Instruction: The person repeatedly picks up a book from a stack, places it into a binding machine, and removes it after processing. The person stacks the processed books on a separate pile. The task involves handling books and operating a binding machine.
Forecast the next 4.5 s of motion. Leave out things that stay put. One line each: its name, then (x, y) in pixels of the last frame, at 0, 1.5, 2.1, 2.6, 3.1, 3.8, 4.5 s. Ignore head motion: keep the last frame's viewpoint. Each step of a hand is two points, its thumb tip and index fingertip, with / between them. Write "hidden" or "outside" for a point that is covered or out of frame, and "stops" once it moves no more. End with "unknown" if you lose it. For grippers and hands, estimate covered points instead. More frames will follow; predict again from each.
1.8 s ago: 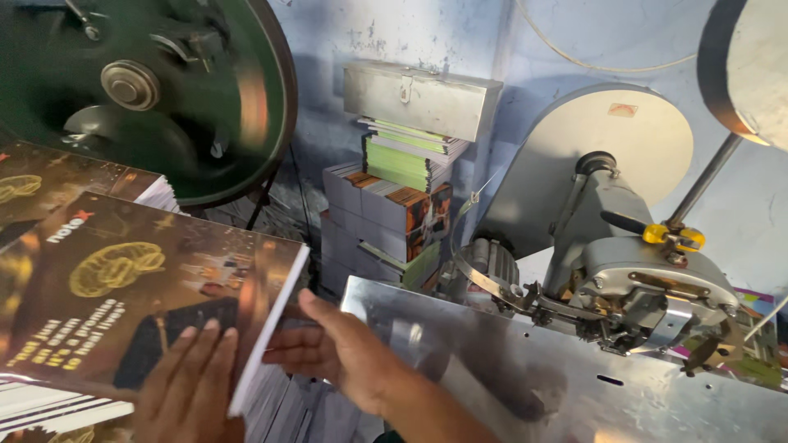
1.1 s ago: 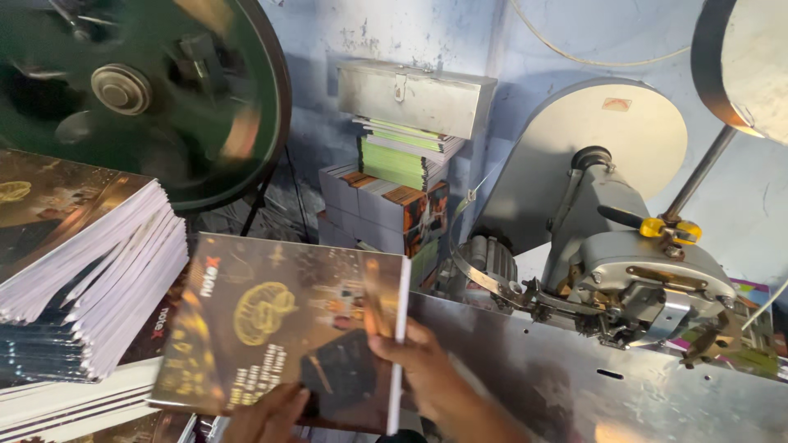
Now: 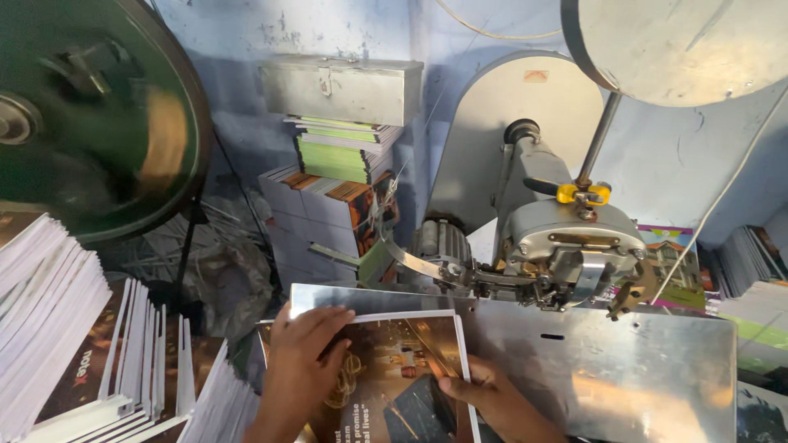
brown noteX notebook: (376, 388) (377, 383) (332, 381) (264, 369) (260, 319) (338, 344) (372, 351)
left hand: (347, 342)/(348, 315) (290, 365)/(293, 360) (243, 415)/(249, 386) (137, 407)/(179, 369) (50, 373)/(154, 337) (265, 309)/(263, 301) (303, 316)/(292, 319)
right hand: (445, 385)/(433, 369) (460, 384)/(448, 368) (420, 359)/(420, 313) (399, 424)/(394, 408) (372, 379)/(363, 373) (418, 313)/(414, 324) (448, 309)/(460, 329)

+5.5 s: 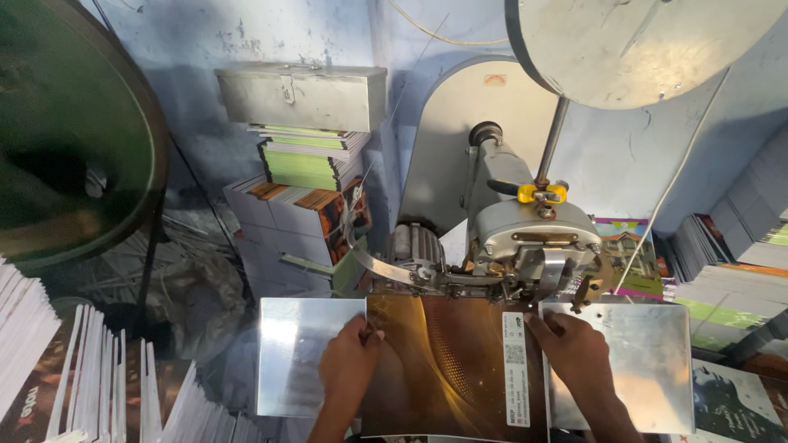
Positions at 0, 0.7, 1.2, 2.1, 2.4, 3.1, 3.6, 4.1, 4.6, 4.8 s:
brown noteX notebook: (453, 367) (474, 368) (476, 369) (519, 375) (532, 374) (562, 376) (593, 377) (598, 377) stops
left hand: (381, 334)/(366, 338) (400, 336)/(386, 339) (401, 338)/(378, 315) (450, 343)/(451, 310) (462, 342)/(463, 309) (487, 345)/(490, 318) (511, 356)/(515, 319) (517, 362)/(520, 323) (520, 364)/(521, 319) (523, 372)/(523, 320)
right hand: (531, 318)/(543, 332) (553, 328)/(551, 298) (554, 329)/(553, 297) (550, 335)/(554, 300) (561, 335)/(566, 299) (554, 336)/(559, 298) (545, 336)/(556, 301) (549, 336)/(559, 299) (553, 339)/(559, 302) (583, 343)/(588, 314)

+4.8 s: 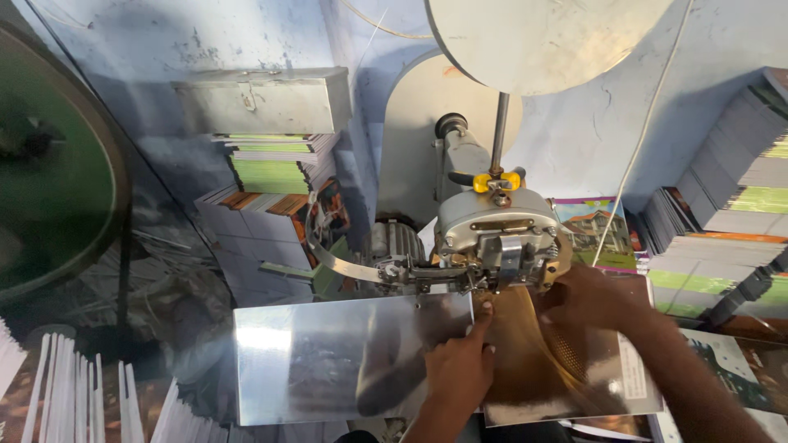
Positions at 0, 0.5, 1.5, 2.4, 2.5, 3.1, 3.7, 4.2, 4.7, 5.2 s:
brown noteX notebook: (564, 352) (658, 372) outside outside outside outside outside outside stops
left hand: (490, 353)/(487, 303) (541, 379)/(528, 325) (724, 331)/(718, 340) (642, 275)/(649, 259) (644, 277)/(648, 262) (652, 323)/(637, 306) (541, 366)/(539, 326) (544, 372)/(539, 330) (539, 366)/(541, 338) (466, 335)/(469, 324)
right hand: (549, 320)/(554, 291) (611, 316)/(597, 272) (762, 413)/(760, 355) (769, 406)/(771, 406) (774, 415)/(769, 400) outside (723, 439)/(726, 432) (676, 398)/(673, 424) (642, 352)/(669, 328) (537, 342)/(543, 310)

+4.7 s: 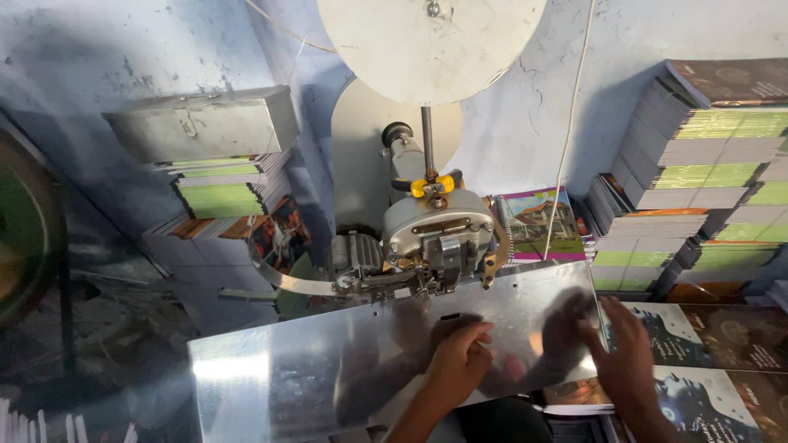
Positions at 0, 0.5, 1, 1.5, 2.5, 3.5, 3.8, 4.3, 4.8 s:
left hand: (491, 354)/(491, 327) (417, 334)/(420, 324) (361, 344)/(363, 331) (300, 359)/(300, 341) outside outside outside outside outside
right hand: (583, 327)/(603, 301) (487, 332)/(489, 301) (410, 349)/(400, 318) (337, 343)/(318, 318) (283, 350)/(279, 319) (282, 349)/(278, 317) (200, 368)/(213, 342) outside (194, 398)/(188, 380)

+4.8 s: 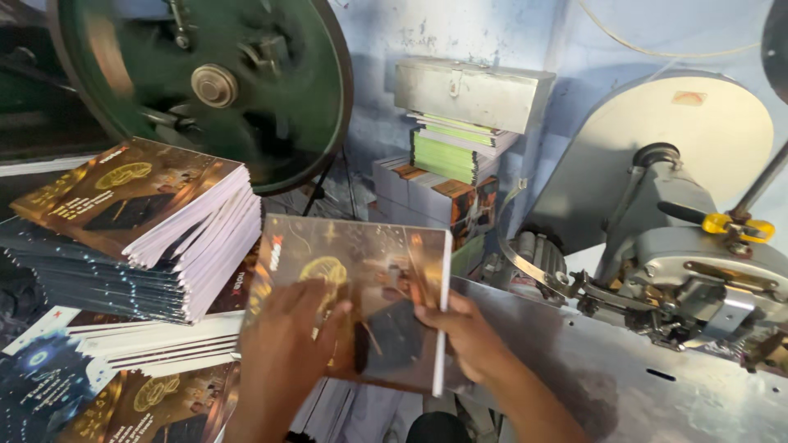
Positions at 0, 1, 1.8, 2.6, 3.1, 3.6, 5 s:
brown noteX notebook: (347, 302) (469, 366) (425, 341) (392, 302) (405, 290) (426, 319) (558, 378)
left hand: (347, 306)/(331, 280) (423, 311)/(409, 288) (350, 361)/(354, 335) (302, 316)/(314, 305) (315, 270)/(330, 259) (366, 260)/(371, 258) (489, 304)/(468, 309)
right hand: (417, 308)/(408, 291) (539, 380)/(525, 352) (507, 342)/(501, 315) (482, 364)/(464, 342) (480, 324)/(467, 312) (497, 313)/(489, 309) (647, 346)/(652, 381)

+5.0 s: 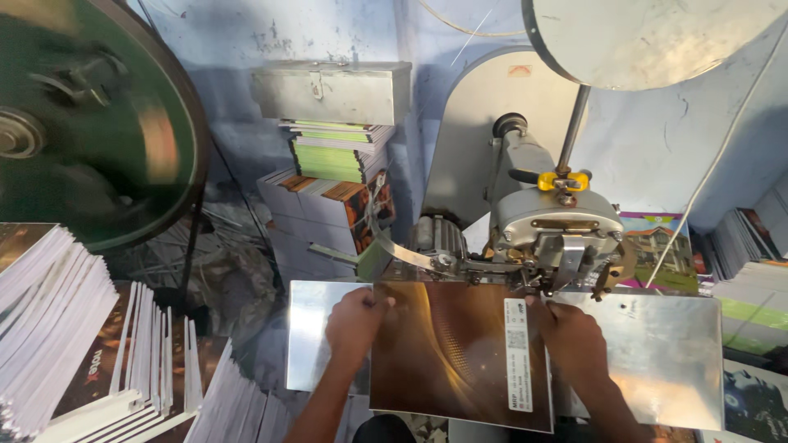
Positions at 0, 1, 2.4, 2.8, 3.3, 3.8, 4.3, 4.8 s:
brown noteX notebook: (461, 354) (489, 353) (552, 359) (561, 361) (603, 361) (609, 364) (614, 368) (644, 369)
left hand: (392, 301)/(375, 311) (424, 302)/(409, 309) (476, 320)/(475, 299) (486, 321)/(486, 303) (522, 334)/(525, 306) (528, 335)/(531, 306) (536, 344)/(538, 307) (572, 372)/(566, 316)
right hand: (530, 300)/(543, 329) (566, 314)/(565, 288) (584, 319)/(584, 287) (586, 318)/(591, 287) (562, 312)/(568, 288) (569, 314)/(575, 289) (581, 325)/(598, 310) (648, 340)/(631, 283)

